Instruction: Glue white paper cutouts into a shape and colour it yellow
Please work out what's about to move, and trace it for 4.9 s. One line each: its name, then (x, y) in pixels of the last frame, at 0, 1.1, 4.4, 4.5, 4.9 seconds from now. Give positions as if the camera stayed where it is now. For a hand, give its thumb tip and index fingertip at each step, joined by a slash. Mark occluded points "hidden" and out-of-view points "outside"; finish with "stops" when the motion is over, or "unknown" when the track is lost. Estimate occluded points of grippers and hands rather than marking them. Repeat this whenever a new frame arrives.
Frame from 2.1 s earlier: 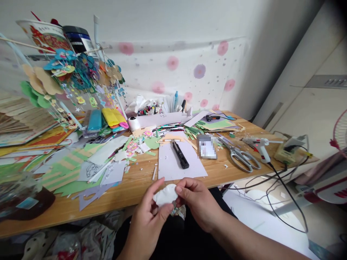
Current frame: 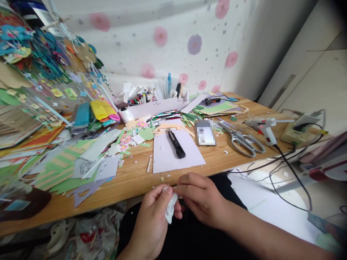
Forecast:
white paper cutout: (171, 207) (161, 192) (166, 156) stops
left hand: (176, 185)/(177, 199) (157, 180)/(166, 180) unknown
right hand: (182, 194)/(169, 195) (171, 211)/(161, 200) (168, 235)/(174, 241) (166, 225)/(175, 234) (179, 194)/(174, 209)

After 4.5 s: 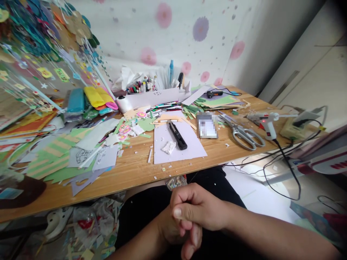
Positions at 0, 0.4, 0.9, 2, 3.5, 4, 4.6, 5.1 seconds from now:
white paper cutout: (169, 147) (169, 147) (169, 147) (169, 147) (169, 147) (169, 147) (163, 144) (162, 123)
left hand: (200, 210)/(208, 210) (191, 200)/(193, 216) (186, 195)/(185, 199) (182, 181)/(185, 190) (162, 174)/(197, 170) (164, 175)/(167, 164) (159, 154)/(163, 145) (132, 130)/(138, 124)
right hand: (173, 212)/(180, 221) (186, 182)/(180, 197) (189, 201)/(178, 192) (195, 203)/(183, 189) (176, 212)/(164, 195) (222, 177)/(213, 173) (177, 146)/(169, 141) (164, 116)/(164, 120)

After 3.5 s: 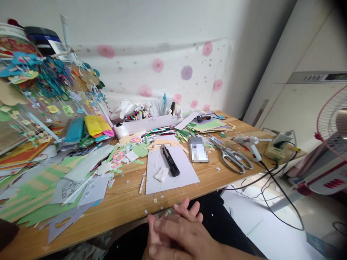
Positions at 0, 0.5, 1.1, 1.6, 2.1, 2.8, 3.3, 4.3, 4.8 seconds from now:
white paper cutout: (161, 174) (161, 174) (156, 171) (155, 151) (159, 147) (159, 151) (157, 148) (158, 157) (156, 154)
white paper cutout: (131, 156) (131, 156) (131, 156) (131, 157) (135, 153) (155, 148) (154, 146) (156, 159) (155, 156)
left hand: (153, 208)/(188, 201) (155, 208)/(159, 195) (153, 182)/(157, 173) (127, 157)/(134, 150) (135, 153)/(134, 158) (156, 152)/(157, 152) (151, 148)/(153, 151) (152, 149)/(154, 155) (153, 150)/(154, 151)
right hand: (166, 256)/(153, 233) (216, 207)/(206, 203) (170, 174)/(162, 169) (157, 144)/(158, 147) (160, 145)/(160, 141) (161, 148)/(164, 139) (160, 150)/(161, 139) (159, 151)/(155, 150) (158, 151)/(153, 153)

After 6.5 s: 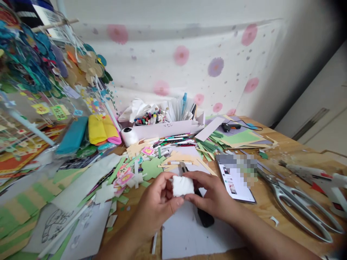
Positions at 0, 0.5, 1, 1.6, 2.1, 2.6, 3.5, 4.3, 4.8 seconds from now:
white paper cutout: (183, 186) (183, 192) (179, 194) (176, 194) (179, 196) (182, 199) (180, 197) stops
white paper cutout: (181, 187) (181, 193) (177, 194) (175, 194) (178, 197) stops
black utility knife: (200, 204) (200, 204) (200, 204) (192, 171) (185, 159) stops
black and yellow marker: hidden hidden hidden hidden hidden hidden (183, 172) (189, 179) (192, 178)
left hand: (183, 197)/(180, 179) (179, 197)/(179, 184) (177, 208)/(180, 185) (170, 205)/(174, 194) unknown
right hand: (184, 198)/(181, 178) (188, 205)/(180, 188) (189, 202)/(177, 187) (202, 180)/(190, 172) (164, 139)/(163, 135) (157, 140)/(157, 136) (190, 164)/(191, 164) (184, 175)/(185, 180) (184, 175)/(189, 180)

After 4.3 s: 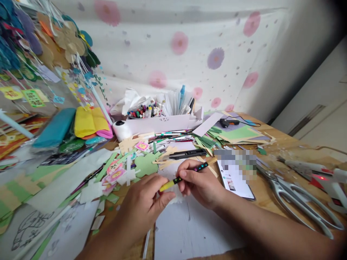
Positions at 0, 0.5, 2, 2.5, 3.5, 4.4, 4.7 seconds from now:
black and yellow marker: (185, 175) (189, 174) (224, 196) (230, 197) (229, 196) stops
yellow marker cap: (166, 186) (168, 183) (152, 180) stops
left hand: (172, 190)/(169, 191) (169, 185)/(163, 200) (176, 205)/(179, 183) (183, 206)/(181, 186) (183, 207)/(178, 184) stops
right hand: (180, 170)/(180, 176) (180, 171)/(185, 176) (196, 193)/(204, 197) (195, 191)/(208, 200) (197, 193)/(209, 201) (197, 193)/(208, 199) (196, 190)/(205, 195)

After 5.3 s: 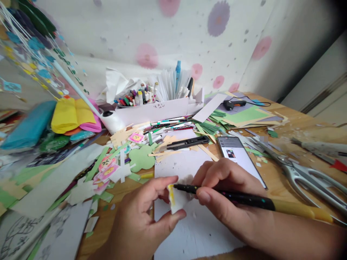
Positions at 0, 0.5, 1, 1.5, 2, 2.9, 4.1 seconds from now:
black and yellow marker: (248, 200) (251, 198) (249, 197) (251, 202) (253, 201) (256, 207) (255, 202)
left hand: (181, 209)/(175, 179) (181, 211)/(175, 180) (182, 210)/(176, 181) (182, 210)/(175, 181) (183, 211)/(175, 181) (190, 218)/(172, 183) (190, 222)/(173, 184)
right hand: (198, 191)/(211, 198) (198, 191)/(214, 199) (198, 191)/(212, 197) (196, 195)/(213, 201) (197, 192)/(214, 201) (198, 205)/(223, 215) (201, 204)/(219, 211)

